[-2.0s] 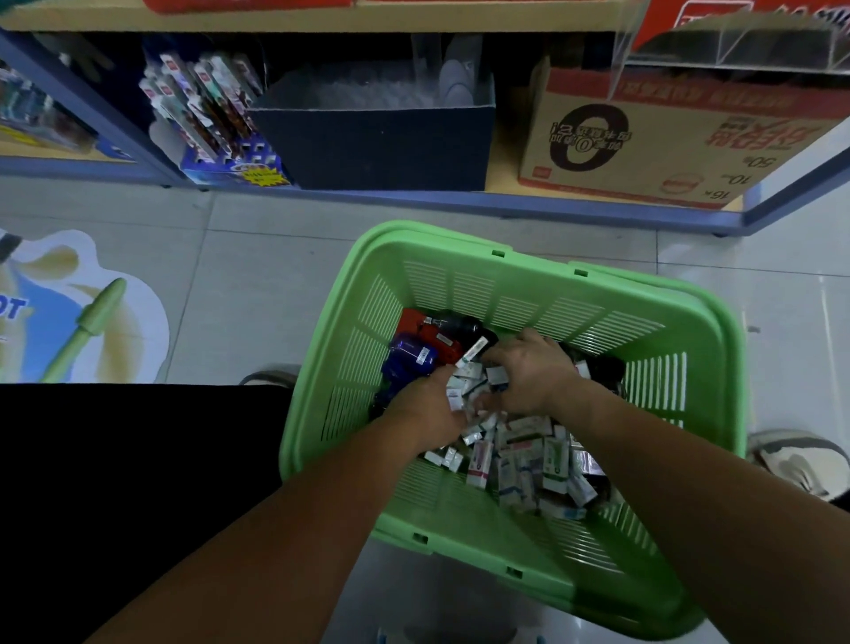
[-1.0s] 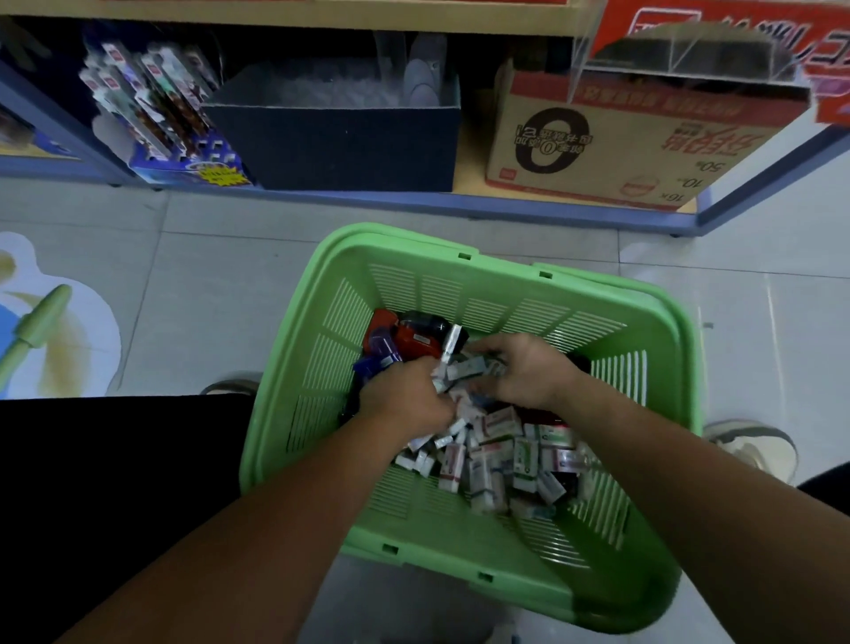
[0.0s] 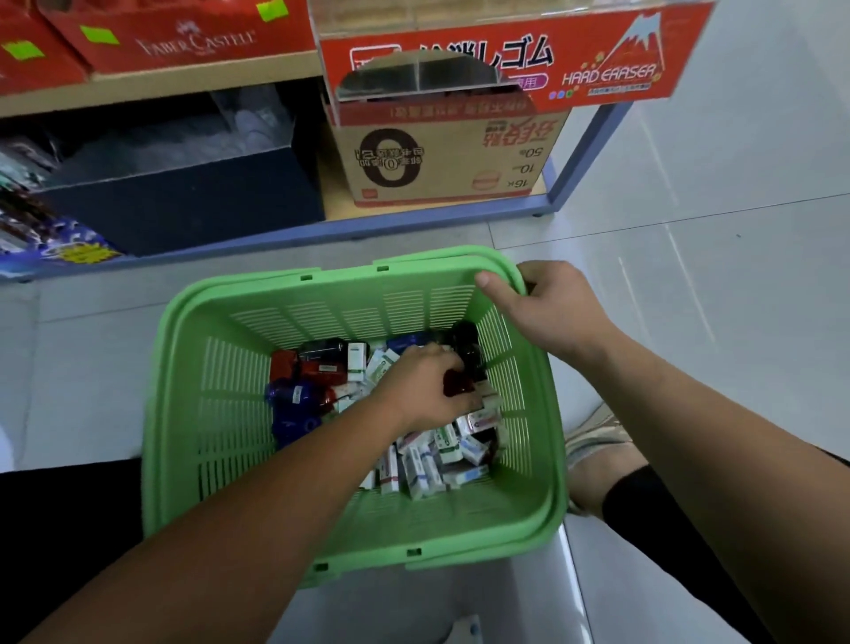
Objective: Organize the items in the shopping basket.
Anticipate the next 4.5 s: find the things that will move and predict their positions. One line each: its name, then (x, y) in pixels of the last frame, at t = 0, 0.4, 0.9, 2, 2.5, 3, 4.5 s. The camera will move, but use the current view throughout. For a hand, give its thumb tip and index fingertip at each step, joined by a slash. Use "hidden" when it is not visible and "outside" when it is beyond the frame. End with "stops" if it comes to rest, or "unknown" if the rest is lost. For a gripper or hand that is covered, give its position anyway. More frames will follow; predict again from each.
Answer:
black pencil sharpener: hidden hidden hidden (452, 367) (461, 363) (476, 360) hidden
blue pencil sharpener: (406, 343) (406, 343) (406, 343) (422, 342) (439, 346) hidden hidden
left hand: (477, 396)/(462, 365) (431, 348)/(429, 350) (315, 380)/(314, 366) (424, 345)/(416, 341) (434, 358)/(451, 328) (455, 358)/(482, 343) (293, 355)/(287, 306)
right hand: (483, 272)/(509, 308) (450, 366)/(442, 346) (458, 360)/(441, 343) (445, 368)/(457, 357) (458, 363)/(471, 349) (477, 368)/(487, 354) (311, 370)/(302, 352)

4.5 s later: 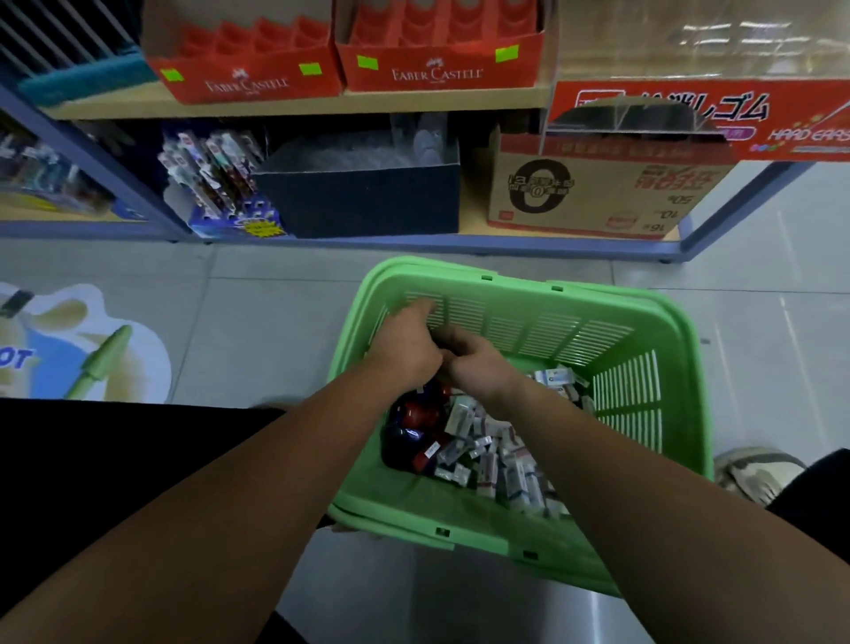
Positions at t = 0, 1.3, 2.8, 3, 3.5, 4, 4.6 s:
green plastic shopping basket: (521, 418) (521, 418) (521, 418) (521, 418) (521, 418) (519, 406) (532, 399)
red pencil sharpener: hidden (527, 417) (538, 408) (473, 338) (455, 359) stops
left hand: (431, 343)/(430, 300) (521, 403)/(513, 367) (534, 404)/(539, 394) (475, 343)/(470, 330) (504, 380)/(505, 363) (592, 419)/(582, 369) (597, 430)/(590, 391)
right hand: (439, 360)/(430, 343) (538, 411)/(550, 389) (562, 431)/(566, 406) (566, 440)/(561, 401) (530, 381)/(546, 366) (664, 361)/(661, 356) (665, 358)/(654, 350)

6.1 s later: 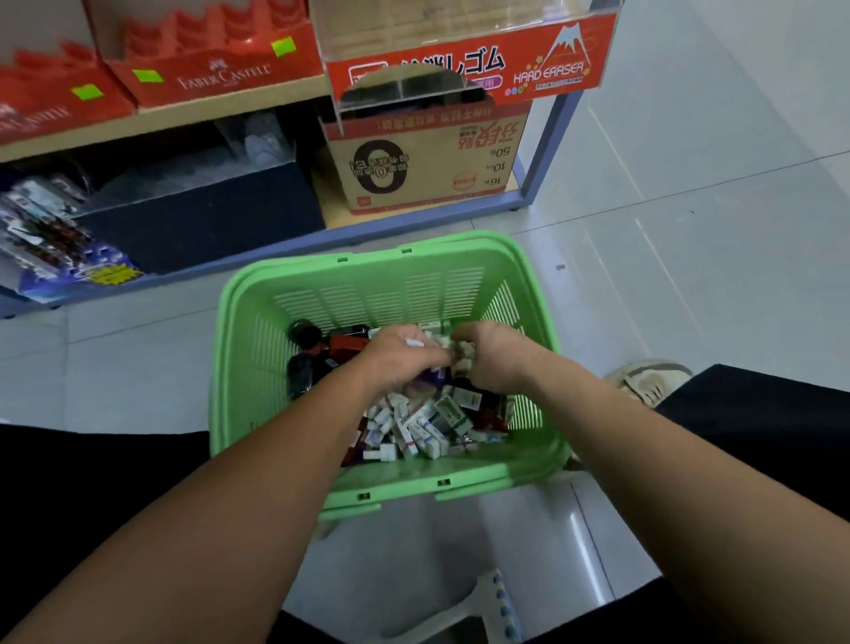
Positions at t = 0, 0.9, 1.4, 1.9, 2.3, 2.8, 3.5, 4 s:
purple-blue pencil sharpener: (433, 376) (421, 356) (457, 331) (390, 366) (379, 371) (368, 376) (325, 335) (323, 339)
glossy black pencil sharpener: hidden hidden hidden (399, 330) (385, 344) (390, 333) (340, 332) hidden
left hand: (454, 360)/(437, 353) (437, 376)/(421, 347) (472, 324)/(454, 308) (414, 359)/(410, 333) (339, 358)/(338, 359) (367, 394)/(359, 368) (344, 373)/(331, 369) (430, 419)/(401, 354)
right hand: (469, 367)/(456, 336) (456, 375)/(463, 350) (455, 375)/(471, 355) (411, 315)/(390, 329) (403, 369)/(396, 367) (382, 347)/(390, 334) (334, 337)/(339, 336) (429, 427)/(436, 345)

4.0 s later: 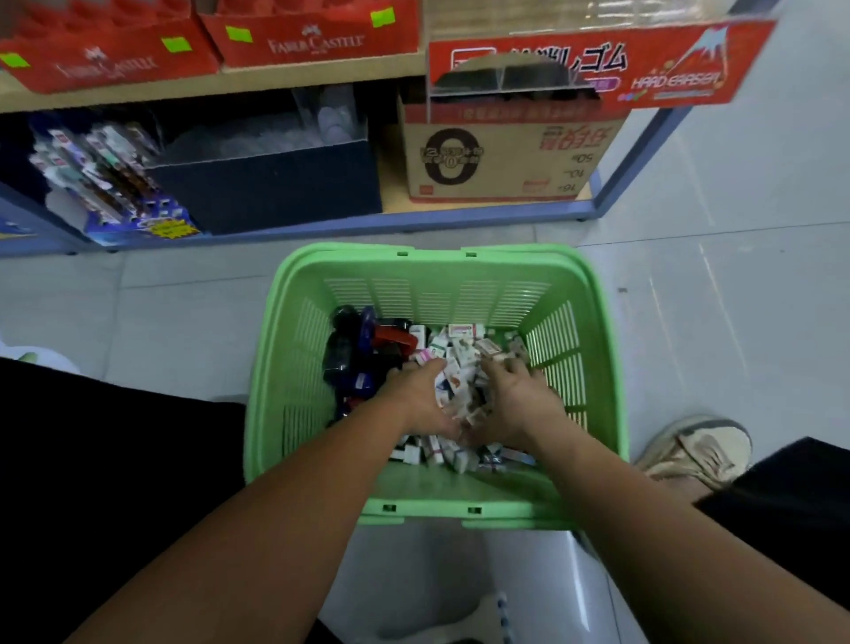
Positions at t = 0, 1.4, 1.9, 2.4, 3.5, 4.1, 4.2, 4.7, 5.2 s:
red rounded pencil sharpener: hidden hidden hidden hidden hidden hidden hidden (502, 410) (472, 365)
handful of white erasers: (461, 388) (469, 368) (496, 320) (477, 337) stops
left hand: (464, 432)/(442, 357) (475, 405)/(464, 360) (489, 358)/(500, 317) (407, 410)/(419, 398) (437, 394)/(408, 391) (442, 447)/(462, 436) (444, 444)/(463, 434) (490, 416)/(493, 379) (480, 394)/(477, 360)
right hand: (461, 440)/(480, 355) (479, 380)/(494, 351) (516, 333)/(531, 300) (459, 405)/(459, 388) (482, 409)/(478, 368) (521, 459)/(501, 430) (520, 450)/(502, 428) (485, 390)/(495, 386) (468, 342)/(483, 340)

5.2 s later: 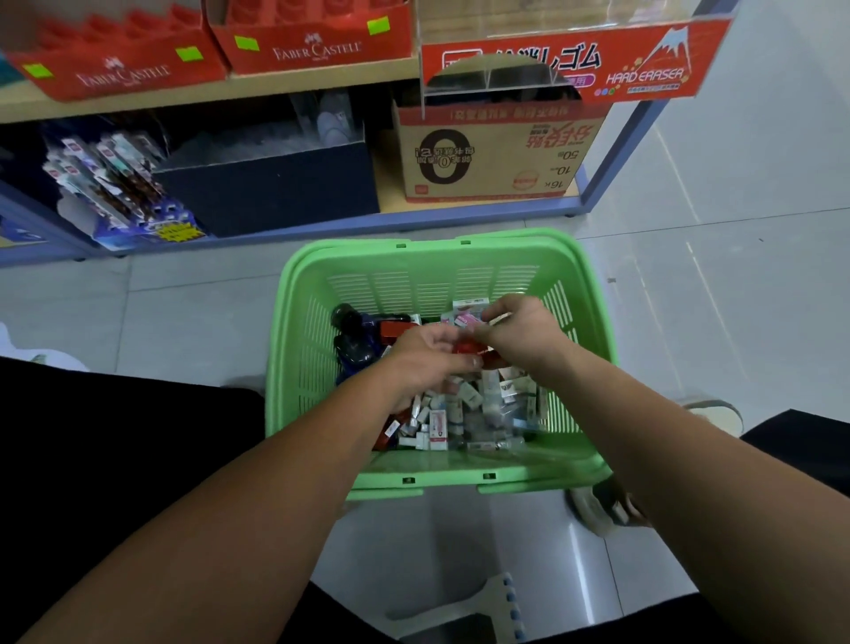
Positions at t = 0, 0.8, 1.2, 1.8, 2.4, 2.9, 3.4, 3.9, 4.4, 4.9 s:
red rounded pencil sharpener: (470, 349) (423, 339) stops
handful of sleeved erasers: hidden (456, 384) (456, 382) (454, 382) (452, 378) (482, 336) (506, 323) (493, 325) stops
left hand: (478, 374)/(474, 343) (436, 400)/(420, 365) (457, 413)/(431, 369) (445, 425)/(433, 372) (449, 418)/(439, 368) (485, 353)/(485, 320) (488, 359)/(517, 297) (419, 383)/(438, 365) (421, 433)/(423, 398) (398, 422)/(406, 404)
right hand: (466, 325)/(480, 324) (469, 419)/(490, 372) (474, 383)/(510, 351) (451, 388)/(492, 357) (443, 393)/(464, 355) (493, 352)/(495, 326) (515, 316)/(516, 301) (483, 415)/(491, 374) (455, 419)/(457, 393) (457, 388)/(466, 373)

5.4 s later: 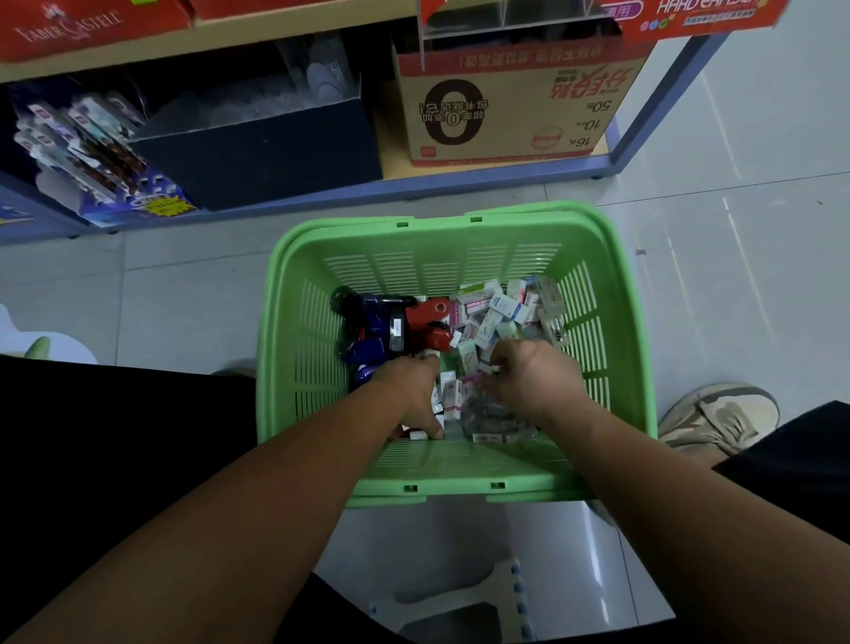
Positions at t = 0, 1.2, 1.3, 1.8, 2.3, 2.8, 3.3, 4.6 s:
small bunch of white erasers: (452, 394) (484, 371) (491, 353) (527, 299) (513, 300) stops
left hand: (440, 437)/(431, 368) (500, 392)/(482, 386) (511, 374)/(485, 366) (515, 303)/(529, 299) (429, 431)/(438, 416) (420, 385)/(424, 383) (362, 404)/(374, 394) (480, 444)/(474, 442)
right hand: (477, 375)/(493, 367) (498, 374)/(505, 362) (513, 349)/(516, 352) (510, 335)/(520, 337) (454, 430)/(443, 408) (454, 427)/(449, 400) (419, 447)/(390, 409) (500, 454)/(492, 449)

